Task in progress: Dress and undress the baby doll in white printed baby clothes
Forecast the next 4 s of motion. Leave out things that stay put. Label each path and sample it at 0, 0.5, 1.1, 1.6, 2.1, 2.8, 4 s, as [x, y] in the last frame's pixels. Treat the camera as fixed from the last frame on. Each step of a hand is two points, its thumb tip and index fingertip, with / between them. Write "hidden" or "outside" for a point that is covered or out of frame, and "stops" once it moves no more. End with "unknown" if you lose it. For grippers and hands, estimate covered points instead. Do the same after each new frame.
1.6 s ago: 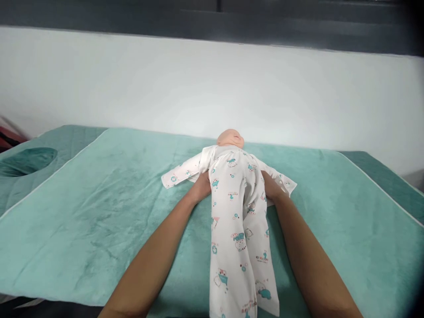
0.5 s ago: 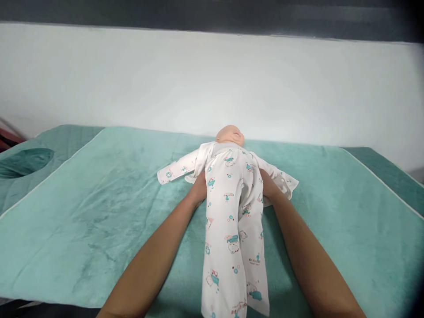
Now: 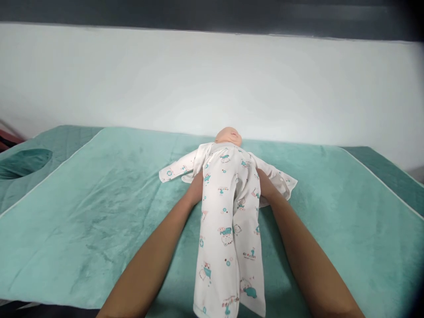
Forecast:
baby doll: [229, 141] [229, 140] [230, 140] [231, 140] [233, 143] [231, 145] [236, 147]
white printed baby pants: [229, 223] [225, 221] [224, 219] [222, 217] [226, 225] [233, 228] [224, 228]
left hand: [220, 180]/[221, 171] [218, 171]/[218, 164] [210, 167]/[212, 161] [213, 169]/[217, 163] [217, 184]/[218, 177] [221, 194]/[222, 177] [209, 191]/[211, 192]
right hand: [244, 177]/[238, 173] [243, 176]/[238, 173] [245, 175]/[240, 176] [242, 176]/[235, 168] [252, 187]/[247, 188] [248, 197]/[242, 181] [249, 219]/[246, 215]

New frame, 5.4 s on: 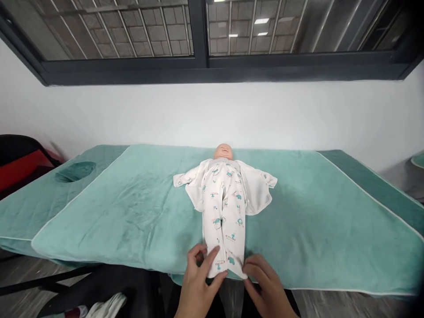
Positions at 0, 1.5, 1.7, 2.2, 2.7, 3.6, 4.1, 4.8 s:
white printed baby shirt: [246, 179] [246, 179] [246, 179] [243, 178] [244, 180] [224, 181] [224, 181] [221, 186]
left hand: [219, 271]/[219, 249] [211, 211]/[212, 214] [211, 211]/[209, 216] [190, 193]/[187, 188] [188, 190]/[187, 191] [184, 189]/[179, 186] [204, 200]/[209, 193] [218, 150]/[218, 146]
right hand: [247, 278]/[240, 275] [240, 212]/[237, 212] [242, 212]/[237, 213] [255, 195]/[254, 194] [268, 184]/[267, 189] [237, 178]/[237, 180] [238, 173]/[237, 173] [228, 154]/[229, 162]

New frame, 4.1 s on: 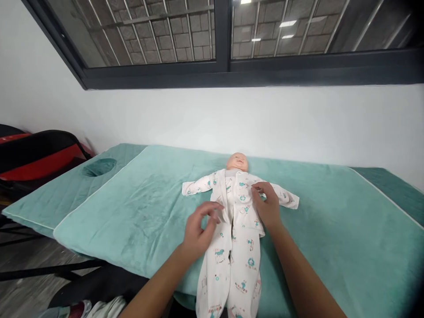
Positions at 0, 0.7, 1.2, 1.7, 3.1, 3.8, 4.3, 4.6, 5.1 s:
left hand: [213, 218]/[219, 210] [233, 160]/[233, 156] [235, 169]/[237, 170] [236, 167]/[237, 167] [234, 170]/[234, 164] [232, 168]/[233, 166] [230, 178]/[232, 178] [234, 182]/[233, 182] [232, 179]/[230, 182]
right hand: [254, 188]/[252, 187] [243, 164]/[244, 174] [240, 166]/[238, 173] [240, 169]/[239, 168] [232, 178]/[236, 169] [235, 171]/[234, 169] [235, 180]/[241, 185] [236, 174]/[240, 181] [233, 179]/[238, 185]

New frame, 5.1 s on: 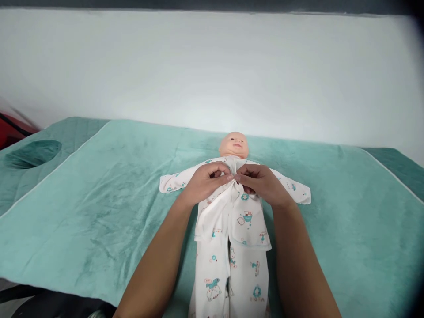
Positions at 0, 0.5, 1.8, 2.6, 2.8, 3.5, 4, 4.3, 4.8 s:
left hand: [233, 176]/[228, 180] [233, 176]/[228, 182] [233, 177]/[229, 183] [228, 174]/[229, 181] [228, 174]/[229, 182] [230, 176]/[227, 181] [222, 201]/[226, 201] [223, 209]/[228, 205] [237, 208]/[235, 203]
right hand: [235, 178]/[242, 185] [233, 174]/[241, 183] [231, 184]/[236, 178] [231, 184]/[235, 178] [232, 183]/[237, 178] [234, 174]/[237, 177] [224, 209]/[243, 218] [238, 210]/[251, 220] [238, 202]/[248, 217]

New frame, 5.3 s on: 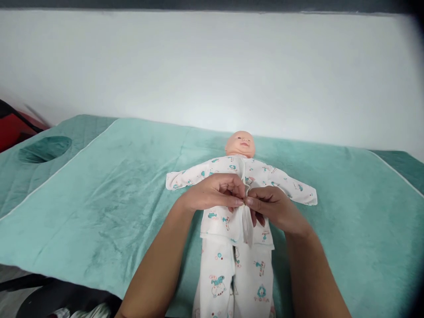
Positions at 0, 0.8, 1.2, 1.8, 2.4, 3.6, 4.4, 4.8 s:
left hand: [244, 203]/[242, 198] [246, 198]/[243, 193] [251, 209]/[245, 196] [241, 203]/[245, 193] [243, 201]/[243, 195] [237, 171]/[246, 169] [230, 177]/[237, 168] [205, 246]/[208, 227]
right hand: [244, 201]/[253, 216] [239, 213]/[245, 210] [239, 210]/[249, 202] [239, 209]/[250, 200] [246, 208]/[250, 201] [243, 185]/[239, 167] [247, 224]/[255, 235] [272, 259]/[270, 244]

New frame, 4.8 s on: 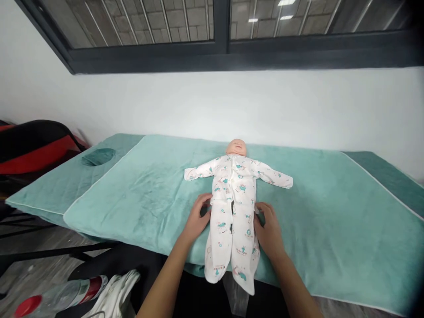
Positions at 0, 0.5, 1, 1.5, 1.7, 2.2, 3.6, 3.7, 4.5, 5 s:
left hand: [212, 209]/[214, 197] [208, 207]/[210, 207] [211, 203]/[214, 192] [232, 209]/[233, 208] [237, 212]/[237, 207] [223, 187]/[225, 182] [207, 179]/[205, 176] [199, 175]/[195, 172] [176, 167]/[175, 168] [182, 169]/[180, 169]
right hand: [256, 215]/[255, 207] [261, 219]/[262, 223] [257, 217]/[256, 211] [259, 215]/[259, 217] [258, 216]/[260, 210] [257, 218]/[253, 217] [289, 177]/[291, 178] [288, 178]/[294, 183] [295, 169]/[298, 173] [296, 171]/[296, 169]

